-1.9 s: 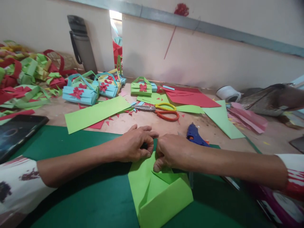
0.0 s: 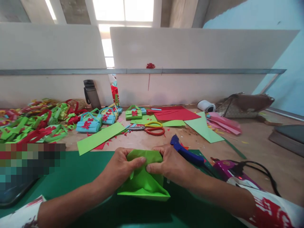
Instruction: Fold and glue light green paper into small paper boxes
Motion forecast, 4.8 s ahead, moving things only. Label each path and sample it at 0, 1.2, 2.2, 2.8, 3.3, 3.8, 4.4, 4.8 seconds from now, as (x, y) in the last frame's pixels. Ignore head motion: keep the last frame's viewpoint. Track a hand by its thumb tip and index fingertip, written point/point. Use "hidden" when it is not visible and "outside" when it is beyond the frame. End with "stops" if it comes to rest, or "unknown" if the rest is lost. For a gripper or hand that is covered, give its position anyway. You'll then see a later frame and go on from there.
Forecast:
folded light green paper box: (144, 175) (150, 165) (146, 164) (148, 165) (149, 166) (150, 165) (151, 159) (151, 158)
left hand: (150, 161)/(147, 167) (142, 166)/(146, 180) (143, 169)/(141, 191) (147, 176)/(145, 195) (149, 181)/(148, 196) (148, 181)/(149, 192) (145, 176)/(148, 177) (147, 177)/(150, 177)
right hand: (148, 170)/(150, 169) (157, 153)/(155, 149) (143, 200)/(151, 191) (150, 191)/(147, 200) (149, 193)/(149, 205) (149, 192)/(151, 199) (150, 183)/(151, 193) (152, 180)/(153, 187)

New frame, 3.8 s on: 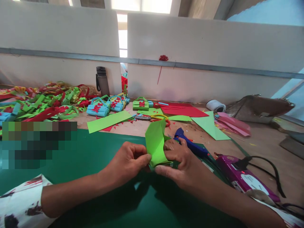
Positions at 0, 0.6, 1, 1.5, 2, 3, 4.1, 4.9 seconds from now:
folded light green paper box: (157, 145) (159, 141) (158, 140) (158, 139) (158, 139) (159, 139) (158, 144) (160, 142)
left hand: (154, 157)/(154, 168) (152, 154)/(154, 155) (153, 156)/(156, 156) (155, 158)/(157, 156) (155, 157)/(155, 158) (155, 158)/(160, 159) (148, 155)/(157, 156) (157, 163)/(159, 160)
right hand: (155, 167)/(156, 173) (156, 160)/(156, 168) (157, 158)/(159, 164) (160, 154)/(161, 161) (161, 155)/(162, 161) (165, 154)/(158, 158) (163, 158)/(158, 156) (165, 155)/(160, 159)

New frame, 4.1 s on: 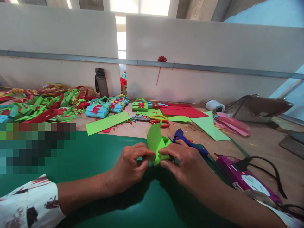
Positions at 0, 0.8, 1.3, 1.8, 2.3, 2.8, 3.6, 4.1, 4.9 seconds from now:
left hand: (147, 157)/(156, 158) (157, 165)/(158, 162) (159, 166)/(160, 164) (159, 166)/(160, 166) (159, 166)/(161, 165) (158, 163)/(160, 167) (158, 165)/(160, 166) (156, 159)/(159, 162) (151, 155)/(154, 161)
right hand: (162, 160)/(158, 158) (165, 157)/(160, 161) (163, 161)/(159, 165) (169, 160)/(167, 172) (165, 159)/(163, 169) (169, 157)/(165, 171) (171, 154)/(165, 164) (169, 153)/(164, 162) (166, 153)/(162, 161)

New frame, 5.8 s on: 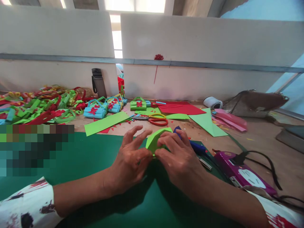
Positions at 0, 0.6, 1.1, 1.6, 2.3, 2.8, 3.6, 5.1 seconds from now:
left hand: (148, 154)/(151, 158) (147, 152)/(151, 157) (148, 153)/(151, 161) (141, 152)/(148, 152) (143, 154)/(149, 153) (145, 154)/(149, 153) (146, 158)/(150, 153) (147, 153)/(148, 160)
right hand: (162, 151)/(158, 157) (164, 149)/(160, 157) (161, 152)/(157, 161) (159, 152)/(159, 156) (155, 156)/(151, 157) (155, 156)/(150, 156) (155, 157)/(152, 158) (157, 153)/(156, 162)

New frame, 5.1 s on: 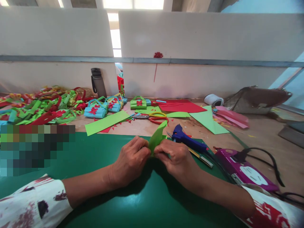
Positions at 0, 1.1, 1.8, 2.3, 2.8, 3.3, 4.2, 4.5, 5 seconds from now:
folded light green paper box: (157, 138) (158, 136) (156, 135) (154, 135) (155, 139) (152, 132) (149, 128) (152, 132) (149, 133)
left hand: (148, 151)/(149, 158) (151, 152)/(157, 150) (150, 149)/(150, 157) (151, 152)/(150, 160) (146, 150)/(146, 157) (138, 132)/(135, 137) (133, 129)/(133, 129) (156, 155)/(154, 145) (150, 146)/(153, 151)
right hand: (157, 152)/(156, 160) (158, 148)/(158, 152) (157, 148)/(154, 153) (161, 151)/(157, 157) (168, 149)/(162, 153) (170, 132)/(167, 133) (166, 139)/(167, 145) (165, 143)/(164, 151) (158, 139)/(162, 142)

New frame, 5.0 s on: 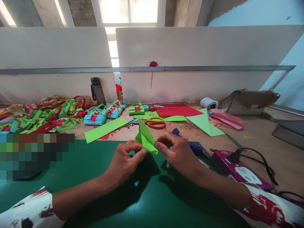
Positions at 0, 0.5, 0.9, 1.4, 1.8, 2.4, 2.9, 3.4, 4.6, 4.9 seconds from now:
folded light green paper box: (146, 138) (147, 141) (146, 142) (148, 147) (148, 146) (145, 142) (142, 137) (142, 137) (145, 139) (143, 140)
left hand: (147, 150)/(150, 155) (153, 159)/(158, 164) (153, 158)/(156, 161) (155, 158)/(158, 163) (158, 160)/(159, 156) (151, 156)/(150, 157) (147, 156)/(149, 159) (149, 155)/(151, 158) (149, 155)/(150, 153) (145, 153)/(150, 159)
right hand: (154, 143)/(158, 146) (156, 147)/(163, 157) (155, 145)/(159, 157) (152, 147)/(156, 153) (156, 149)/(161, 157) (158, 149)/(157, 151) (155, 153)/(151, 149) (155, 153)/(151, 154) (155, 151)/(152, 157) (156, 151)/(153, 157)

